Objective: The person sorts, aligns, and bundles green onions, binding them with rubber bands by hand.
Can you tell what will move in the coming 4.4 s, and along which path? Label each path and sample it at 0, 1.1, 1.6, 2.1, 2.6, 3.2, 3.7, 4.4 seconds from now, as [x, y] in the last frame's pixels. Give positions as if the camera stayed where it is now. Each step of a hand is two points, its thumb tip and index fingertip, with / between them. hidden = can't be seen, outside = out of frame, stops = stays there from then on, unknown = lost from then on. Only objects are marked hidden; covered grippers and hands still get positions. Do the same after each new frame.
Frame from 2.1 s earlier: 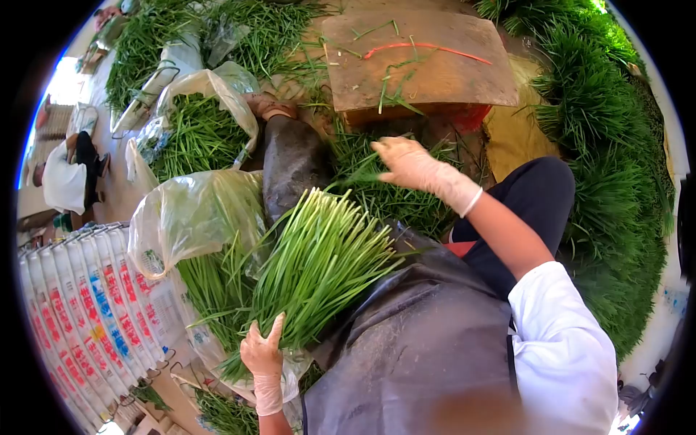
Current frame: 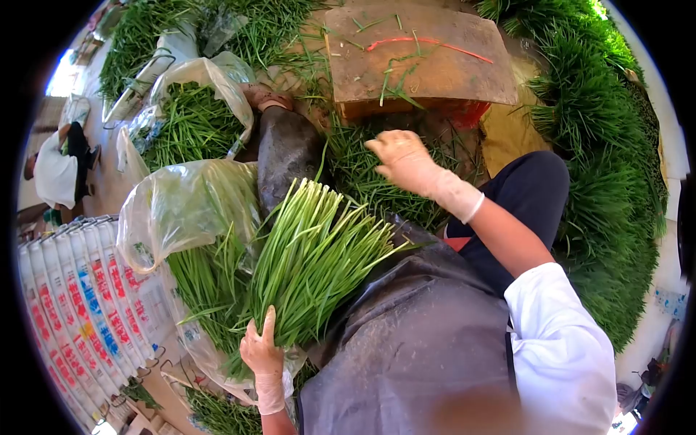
bunch of green onions: [307, 264] [302, 265] [302, 263] [325, 262] [316, 265] [322, 270] [320, 270] [319, 280]
left hand: [270, 337]/[268, 307] [271, 339]/[253, 296] [273, 334]/[248, 293] [296, 345]/[278, 312] [285, 344]/[272, 313] [298, 358]/[305, 353] [313, 356]/[320, 344] [317, 362]/[314, 336]
right hand: [364, 171]/[362, 157] [315, 281]/[293, 265] [378, 164]/[379, 151] [341, 219]/[337, 232] [380, 144]/[387, 155] [346, 170]/[329, 156] [361, 151]/[359, 155] [305, 265]/[296, 258]

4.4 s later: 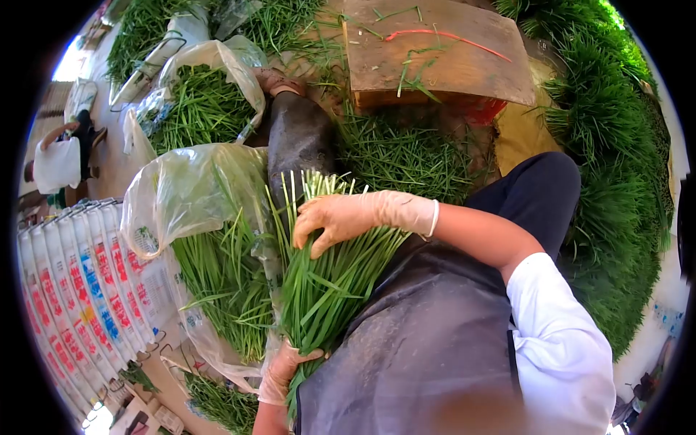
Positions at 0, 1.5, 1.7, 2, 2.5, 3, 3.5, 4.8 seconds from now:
bunch of green onions: [328, 272] [330, 269] [330, 271] [330, 267] [326, 275] [417, 29] [446, 50] outside
left hand: [322, 354]/[320, 328] [318, 357]/[311, 333] [318, 357]/[310, 333] [319, 357]/[312, 334] [305, 360]/[312, 341] outside/[344, 95] [422, 70]/[435, 77] outside
right hand: [316, 256]/[307, 248] [341, 186]/[339, 184] [394, 164]/[397, 156] [361, 202]/[362, 192] [396, 236]/[350, 177] [405, 140]/[355, 71] [475, 16]/[429, 19] [438, 32]/[400, 40]

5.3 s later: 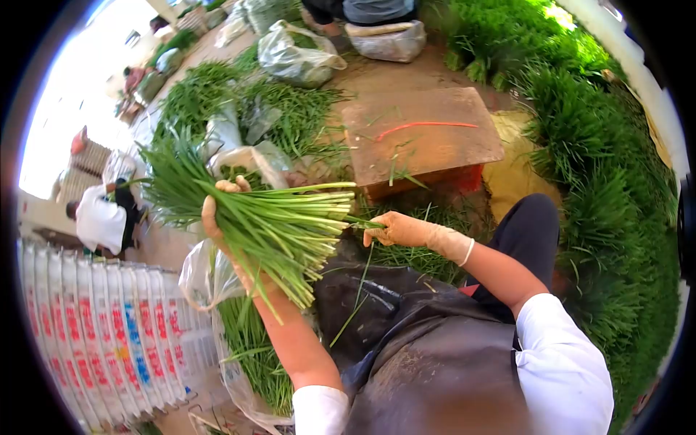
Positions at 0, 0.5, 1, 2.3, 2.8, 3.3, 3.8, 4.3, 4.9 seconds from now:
bunch of green onions: [252, 217] [227, 254] [244, 250] [226, 261] [234, 251] [236, 248] [216, 256] [212, 261] [234, 248]
left hand: [206, 200]/[220, 188] [194, 252]/[200, 229] [214, 247]/[219, 225] [210, 263]/[191, 251] [223, 260]/[193, 252] [216, 259]/[194, 245] [189, 274]/[173, 258] [173, 276]/[174, 255] [207, 253]/[222, 224]
right hand: [371, 232]/[372, 242] [293, 278]/[310, 258] [324, 251]/[323, 255] [398, 239]/[399, 230] [297, 278]/[300, 279] [306, 281]/[282, 207] [391, 248]/[385, 215] [382, 255]/[372, 246] [281, 234]/[284, 227]

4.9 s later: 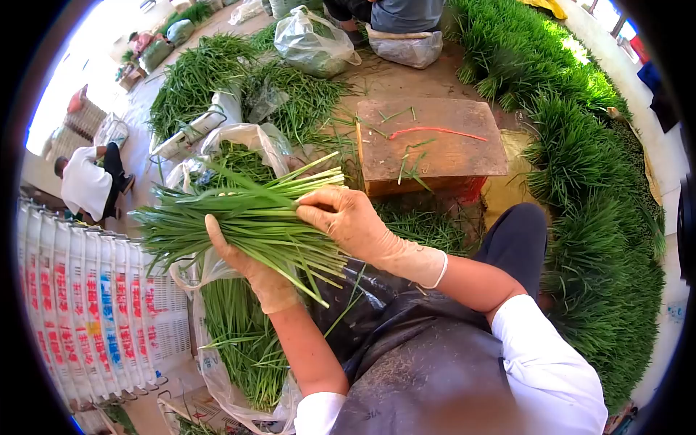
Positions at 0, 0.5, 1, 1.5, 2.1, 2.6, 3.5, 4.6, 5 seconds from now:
bunch of green onions: [248, 222] [235, 236] [290, 188] [434, 64] [434, 120] [433, 119] [423, 125] stops
bunch of green onions: hidden hidden hidden hidden hidden hidden [220, 315] [225, 294] [235, 269]
stray green onion leaf: [272, 196] [376, 219] hidden hidden hidden hidden hidden hidden hidden
left hand: [211, 224]/[233, 194] [195, 239]/[206, 220] [292, 192]/[318, 166] [430, 68]/[438, 78] [432, 145]/[412, 134] [419, 149]/[411, 156] [252, 381]/[223, 371] [235, 317]/[194, 297] [252, 285]/[214, 266]
right hand: [304, 213]/[305, 206] [397, 231]/[394, 223] [343, 267]/[337, 173] [438, 123]/[463, 94] [449, 143]/[455, 145] [453, 147]/[468, 141] [250, 312]/[215, 315] [244, 267]/[206, 262] [250, 248]/[214, 242]

